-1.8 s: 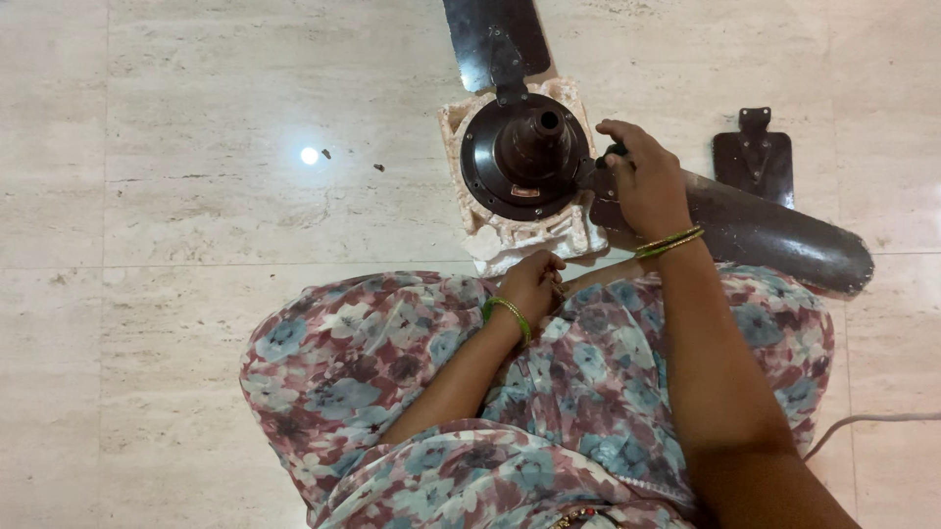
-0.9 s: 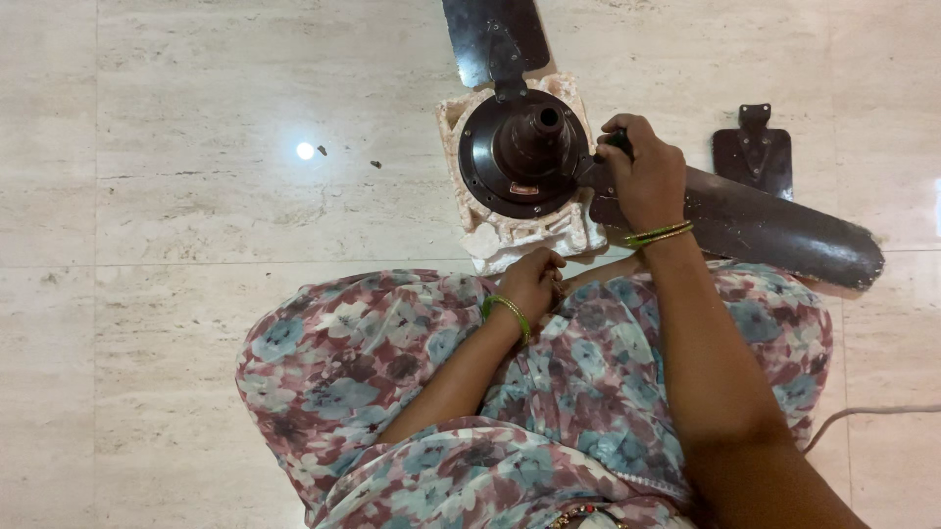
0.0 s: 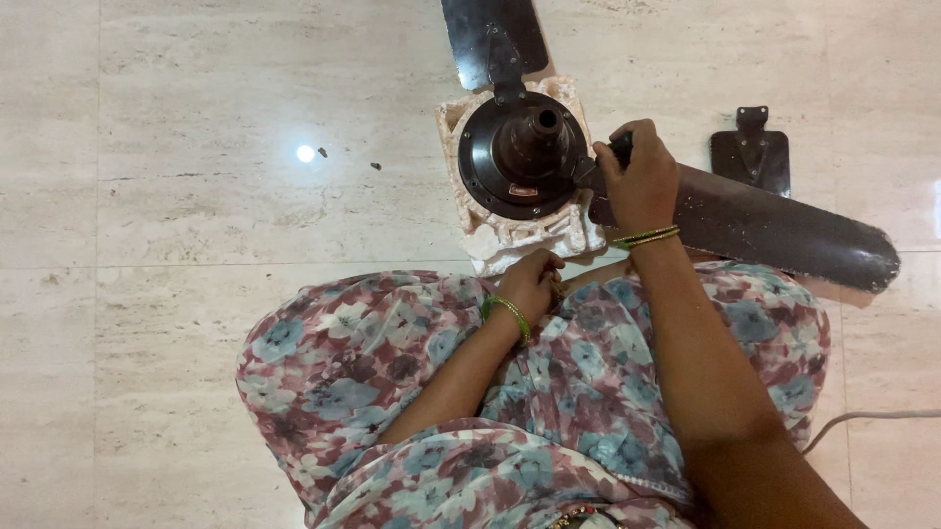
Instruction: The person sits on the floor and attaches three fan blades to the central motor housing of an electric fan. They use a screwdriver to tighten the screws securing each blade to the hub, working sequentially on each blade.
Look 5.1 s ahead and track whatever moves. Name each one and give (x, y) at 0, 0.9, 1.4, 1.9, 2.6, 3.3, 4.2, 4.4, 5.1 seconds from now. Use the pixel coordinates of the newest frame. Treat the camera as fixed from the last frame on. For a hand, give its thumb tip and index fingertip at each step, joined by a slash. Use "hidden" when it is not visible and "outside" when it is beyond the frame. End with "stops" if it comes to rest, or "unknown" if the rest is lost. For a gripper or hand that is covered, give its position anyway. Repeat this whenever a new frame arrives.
black-handled screwdriver: (615, 150) (618, 153) (609, 150) (611, 150) (729, 138) (695, 157) (661, 169) (579, 245) (637, 159)
left hand: (548, 275)/(558, 264) (548, 275)/(557, 266) (548, 275)/(558, 265) (549, 275)/(559, 267) (559, 276)/(560, 266) (566, 278)/(562, 269) (541, 256)/(555, 244) (537, 249)/(547, 236) (537, 249)/(544, 238)
right hand: (596, 145)/(622, 136) (601, 145)/(626, 124) (600, 147)/(608, 130) (608, 150)/(616, 133) (707, 128)/(718, 129) (674, 165)/(679, 163) (632, 179)/(638, 173) (561, 257)/(562, 236) (610, 165)/(615, 153)

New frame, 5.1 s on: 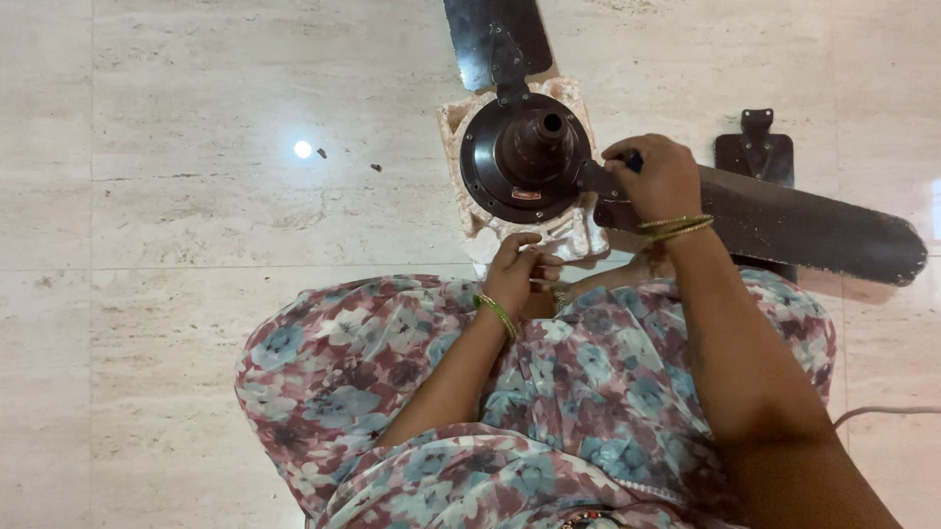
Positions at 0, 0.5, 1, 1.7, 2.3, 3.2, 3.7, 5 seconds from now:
black-handled screwdriver: (632, 162) (605, 153) (597, 156) (602, 156) (597, 156) (644, 131) (641, 128) (611, 135)
left hand: (533, 251)/(540, 240) (544, 255)/(549, 246) (547, 255)/(552, 249) (547, 256)/(552, 249) (547, 257)/(552, 250) stops
right hand: (606, 167)/(611, 156) (591, 161)/(591, 152) (586, 164)/(585, 153) (586, 162)/(585, 153) (584, 164)/(587, 155) (618, 123)/(629, 116) (628, 121)/(641, 110) (598, 120)/(611, 103)

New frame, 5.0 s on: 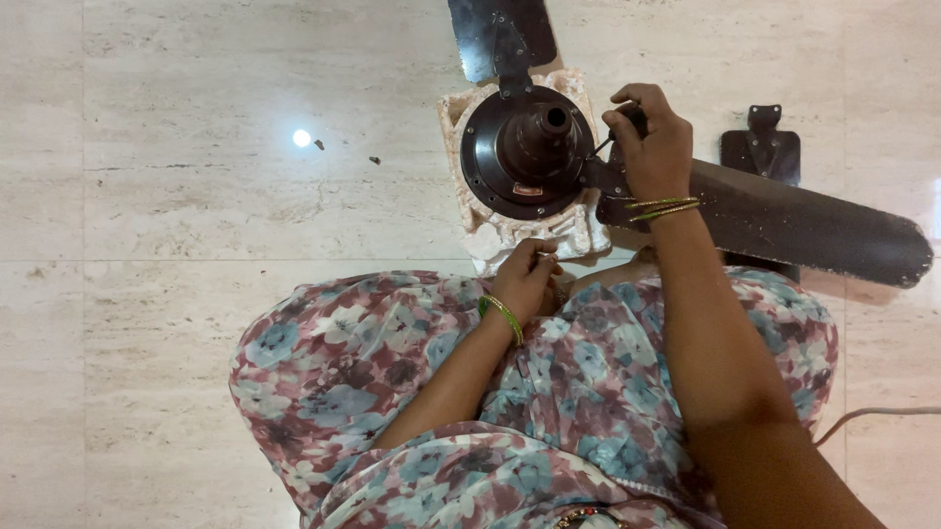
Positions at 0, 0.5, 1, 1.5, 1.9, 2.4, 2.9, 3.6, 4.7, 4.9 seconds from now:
black-handled screwdriver: (620, 129) (625, 129) (624, 131) (625, 130) (624, 131) (618, 132) (618, 134) (623, 134) (640, 122) (634, 120)
left hand: (552, 259)/(554, 250) (551, 260)/(554, 252) (527, 259)/(514, 203) stops
right hand: (607, 113)/(622, 96) (629, 104)/(646, 77) (629, 117)/(636, 67) (629, 118)/(635, 76) (625, 125)/(634, 71) (622, 122)/(625, 79) (614, 124)/(619, 90) (624, 117)/(635, 82) (638, 116)/(669, 75) (632, 114)/(652, 80)

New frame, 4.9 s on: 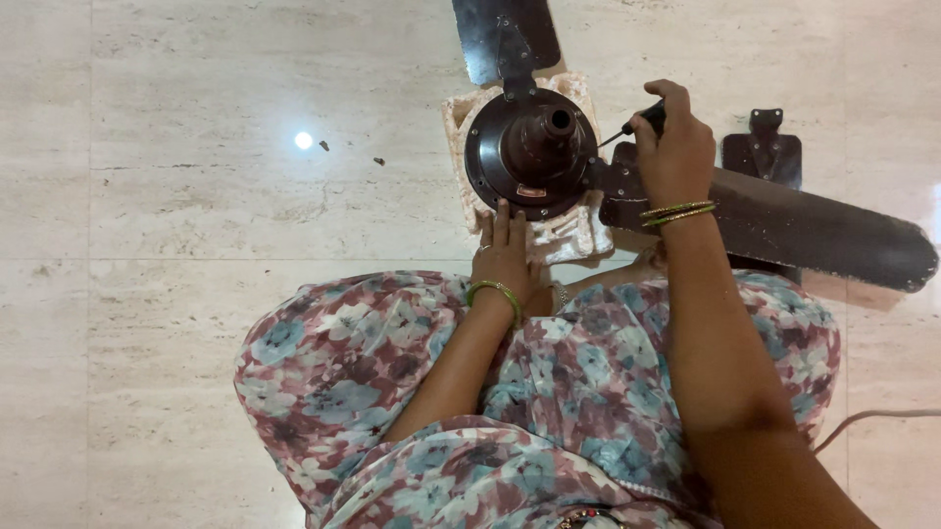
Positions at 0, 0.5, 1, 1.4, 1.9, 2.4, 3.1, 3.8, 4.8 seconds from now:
black-handled screwdriver: (635, 125) (624, 136) (622, 135) (624, 136) (612, 139) (623, 134) (641, 121) (684, 46) (644, 98)
left hand: (535, 264)/(518, 211) (536, 263)/(517, 210) (536, 264)/(517, 210) (536, 262)/(517, 210) (534, 263)/(516, 210) (534, 263)/(517, 211) (534, 262)/(517, 211) (523, 270)/(519, 226) (524, 273)/(514, 238)
right hand: (633, 119)/(653, 86) (632, 133)/(631, 101) (632, 133)/(630, 106) (634, 132)/(635, 105) (610, 135)/(603, 101) (624, 116)/(628, 93) (630, 127)/(629, 124) (666, 112)/(689, 89) (650, 121)/(655, 99)

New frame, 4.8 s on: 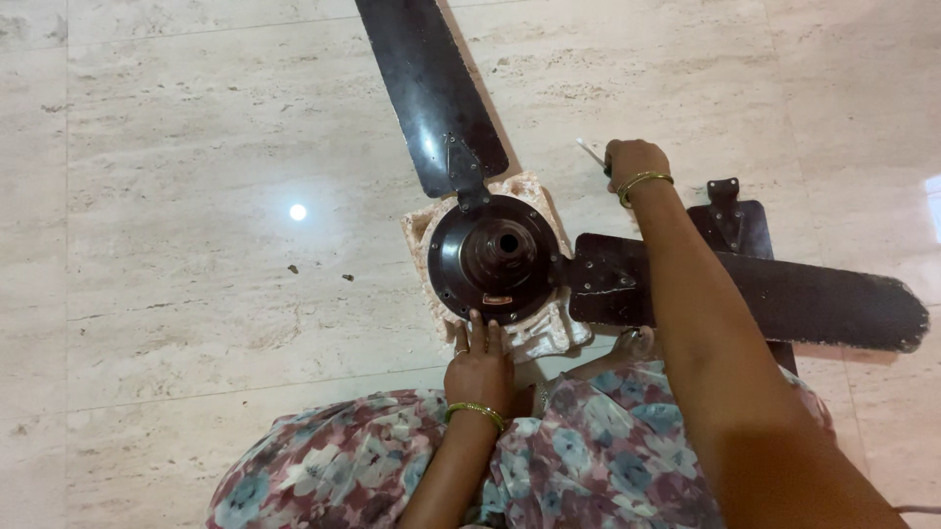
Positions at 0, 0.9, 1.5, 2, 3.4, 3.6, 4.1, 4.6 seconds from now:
black-handled screwdriver: (603, 162) (686, 317) (704, 242) (675, 239) (628, 230) (621, 237) stops
dark brown fan motor with two blades: (494, 260) (502, 268) (505, 259) (528, 255) (521, 259) (524, 255) (527, 247) (514, 259)
white foam packing block: (497, 276) (506, 279) (514, 277) (538, 273) (536, 264) (533, 256) (528, 246) (517, 259)
left hand: (507, 356)/(492, 321) (486, 321)/(465, 296) (511, 349)/(486, 324) (463, 293)/(450, 277) (392, 255)/(401, 236) (395, 278)/(401, 265) (300, 300)/(292, 281) (315, 261)/(312, 261)
right hand: (614, 180)/(616, 158) (689, 321)/(705, 346) (686, 257)/(695, 277) (655, 243)/(650, 249) (596, 254)/(634, 206) (596, 262)/(628, 225) (604, 257)/(625, 225) (598, 259)/(617, 237)

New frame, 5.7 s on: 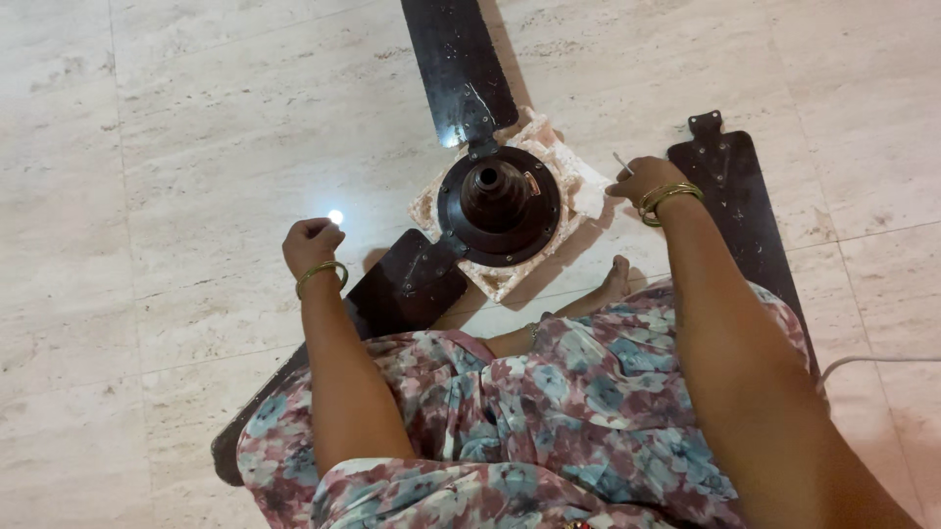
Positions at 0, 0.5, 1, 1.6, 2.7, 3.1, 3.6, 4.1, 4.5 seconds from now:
black-handled screwdriver: (625, 166) (598, 173) (620, 189) (732, 298) (613, 330) (707, 206) (850, 193) (780, 184) (781, 189)
left hand: (337, 228)/(329, 223) (330, 325)/(321, 315) (475, 376)/(477, 382) (536, 387)/(533, 383) (566, 417)/(566, 405) (567, 403)/(552, 392) (457, 288)/(448, 289) (466, 273)/(455, 272) (470, 262)/(461, 262)
right hand: (608, 193)/(622, 184) (592, 202)/(606, 205) (608, 213)/(631, 210) (733, 310)/(741, 313) (618, 343)/(636, 346) (715, 221)/(714, 220) (836, 206)/(843, 210) (736, 223)/(828, 161) (742, 230)/(809, 168)

